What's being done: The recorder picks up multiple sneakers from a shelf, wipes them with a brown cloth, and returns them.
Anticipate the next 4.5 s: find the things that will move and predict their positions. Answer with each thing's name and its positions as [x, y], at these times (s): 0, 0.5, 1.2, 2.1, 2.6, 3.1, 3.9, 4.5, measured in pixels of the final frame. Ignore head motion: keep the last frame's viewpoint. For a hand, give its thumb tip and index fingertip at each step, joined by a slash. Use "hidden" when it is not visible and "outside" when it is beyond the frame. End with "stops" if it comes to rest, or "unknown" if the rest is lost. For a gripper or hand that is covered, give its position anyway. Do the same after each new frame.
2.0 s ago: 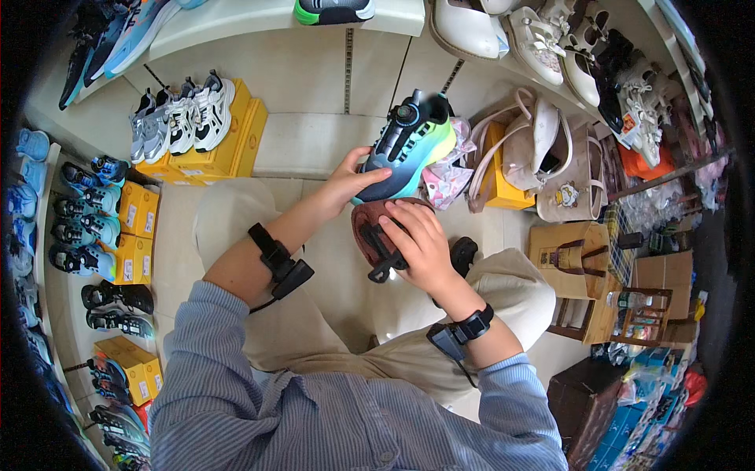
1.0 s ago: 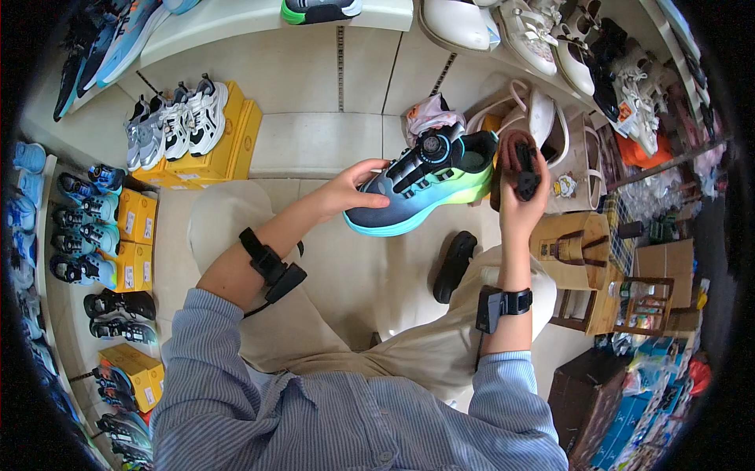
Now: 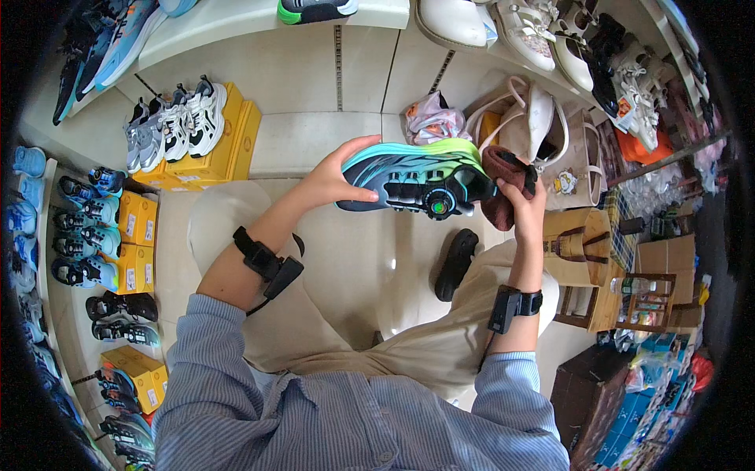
navy, teal and lime sneaker: [415, 179] [397, 224] [413, 182] [411, 155] [427, 149] [411, 162] [398, 167] [426, 175]
brown cloth: [505, 185] [409, 205] [495, 178] [457, 185] [424, 189] [479, 166] [438, 189] [533, 167]
left hand: [375, 199]/[378, 141] [383, 220]/[409, 171] [379, 199]/[381, 135] [385, 169]/[386, 149] [401, 175]/[396, 147] [396, 181]/[386, 142] [394, 185]/[388, 139] [373, 164]/[382, 145]
right hand: [502, 183]/[515, 158] [413, 222]/[415, 184] [490, 173]/[501, 158] [456, 176]/[470, 163] [425, 200]/[441, 164] [472, 175]/[497, 148] [433, 182]/[447, 161] [532, 160]/[543, 154]

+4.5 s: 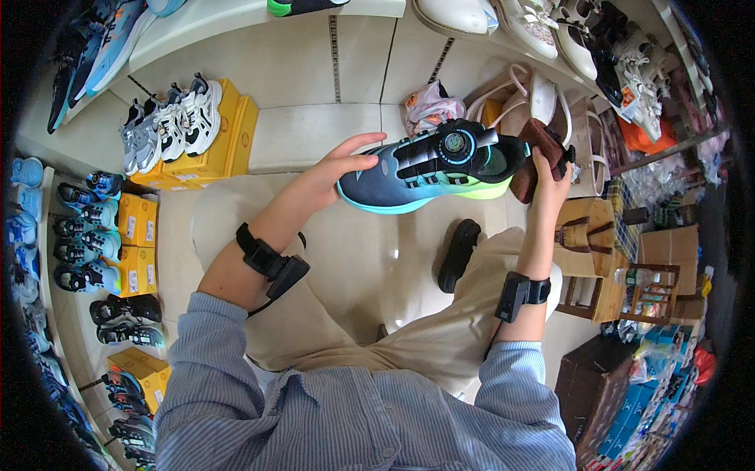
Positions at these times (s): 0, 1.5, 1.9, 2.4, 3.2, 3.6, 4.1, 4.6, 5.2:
navy, teal and lime sneaker: [429, 167] [422, 149] [338, 154] [136, 57] outside stops
brown cloth: [539, 158] [416, 199] [440, 194] [430, 215] [403, 228] [399, 231] [379, 223] [357, 215] [354, 214]
left hand: [373, 157]/[382, 137] [380, 172]/[380, 152] [285, 185]/[295, 146] [98, 139]/[118, 114] [175, 17]/[179, 18] [169, 11]/[148, 10] unknown
right hand: [537, 151]/[549, 144] [425, 218]/[426, 180] [445, 220]/[453, 181] [435, 234]/[440, 199] [411, 247]/[410, 212] [408, 249]/[405, 216] [392, 233]/[386, 201] [380, 236]/[369, 204] [367, 235]/[349, 194]

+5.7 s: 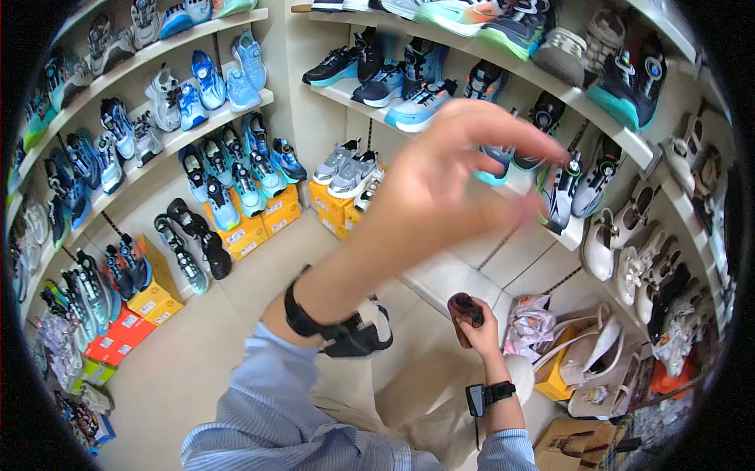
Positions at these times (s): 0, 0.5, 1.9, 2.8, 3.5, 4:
light blue sneaker with orange accents: [419, 108] [419, 108] [371, 225] [375, 224] [377, 228] [374, 219]
brown cloth: [465, 316] [433, 270] [428, 223] [425, 226] [356, 282] [443, 216]
left hand: [519, 190]/[520, 129] [391, 113]/[379, 129] [331, 236]/[340, 243] [334, 247]/[346, 251] [344, 252]/[347, 254] [343, 249]/[336, 233]
right hand: [462, 320]/[472, 299] [431, 268]/[440, 253] [421, 222]/[436, 207] [421, 231]/[439, 212] [372, 294]/[355, 266] [443, 212]/[457, 199]

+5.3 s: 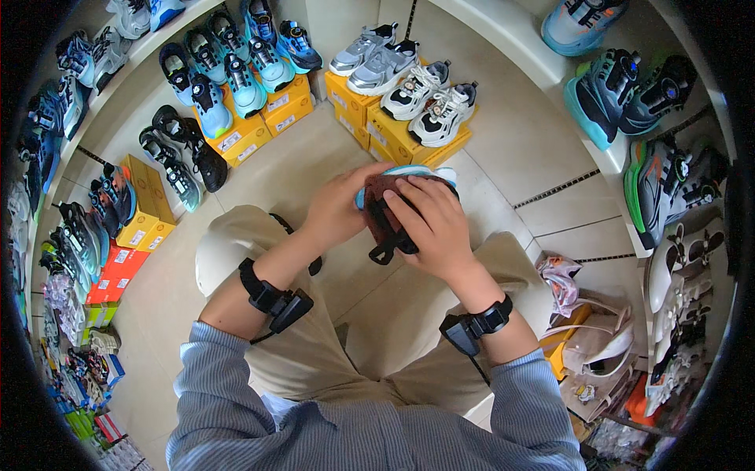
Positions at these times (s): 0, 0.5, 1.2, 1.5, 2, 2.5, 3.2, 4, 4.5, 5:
light blue sneaker with orange accents: [413, 173] [401, 171] [410, 166] [412, 162] [427, 137] [429, 148] [456, 145] [378, 135] [387, 144] [410, 165]
brown cloth: [387, 214] [491, 163] [530, 170] [524, 165] [467, 200] [527, 179] [458, 212] [401, 234] [402, 238] [459, 194]
left hand: [379, 208]/[386, 165] [362, 188]/[354, 135] [346, 185]/[335, 130] [343, 179]/[332, 131] [338, 156]/[357, 149] [333, 153]/[361, 163] [370, 157]/[371, 135] [359, 136]/[389, 142] [363, 135]/[396, 146] [392, 165]/[405, 178]
right hand: [407, 231]/[394, 193] [486, 180]/[502, 144] [541, 161]/[526, 149] [536, 160]/[517, 151] [491, 170]/[470, 162] [548, 157]/[527, 140] [478, 174]/[458, 169] [403, 256]/[405, 203] [413, 258]/[405, 205] [455, 198]/[470, 160]

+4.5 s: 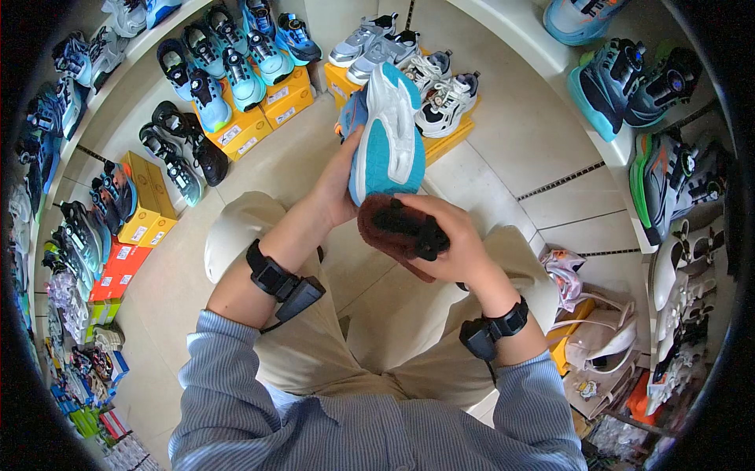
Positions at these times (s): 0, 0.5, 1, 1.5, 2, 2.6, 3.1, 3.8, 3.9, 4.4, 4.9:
light blue sneaker with orange accents: [385, 135] [408, 156] [395, 149] [400, 151] [403, 154] [417, 173] [415, 172] [417, 177] [411, 174] [412, 176] [416, 179]
brown cloth: [400, 231] [459, 185] [424, 205] [411, 218] [431, 202] [498, 160] [478, 166] [495, 157] [464, 171] [482, 159] [497, 154]
left hand: [360, 126]/[394, 137] [390, 156]/[404, 170] [392, 157]/[401, 173] [388, 157]/[402, 174] [385, 152]/[406, 168] [399, 185]/[408, 195] [400, 184]/[407, 194] [399, 184]/[405, 193] [392, 179]/[402, 192] [395, 182]/[400, 192] [398, 185]/[404, 196]
right hand: [411, 252]/[403, 197] [454, 190]/[470, 151] [426, 220]/[432, 173] [420, 242]/[416, 190] [439, 222]/[437, 173] [491, 176]/[516, 139] [475, 188]/[495, 142] [497, 181]/[513, 135] [473, 199]/[481, 149] [491, 184]/[500, 138] [501, 178]/[517, 134]

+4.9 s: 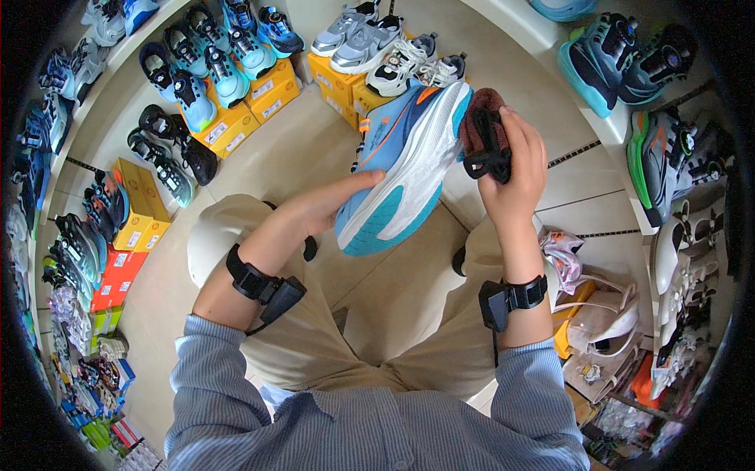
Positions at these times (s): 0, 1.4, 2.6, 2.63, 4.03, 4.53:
light blue sneaker with orange accents: [401, 165] [392, 142] [389, 138] [388, 138] [399, 126] [397, 122]
brown cloth: [485, 134] [470, 155] [444, 182] [446, 187] [420, 222] [419, 218]
left hand: [381, 172]/[391, 183] [362, 138]/[390, 141] [371, 144]/[384, 153] [367, 140]/[384, 151] [371, 143]/[391, 149] [366, 137]/[388, 145]
right hand: [491, 159]/[505, 112] [460, 163]/[476, 119] [446, 193]/[447, 151] [445, 198]/[445, 155] [425, 239]/[404, 184] [426, 240]/[409, 175]

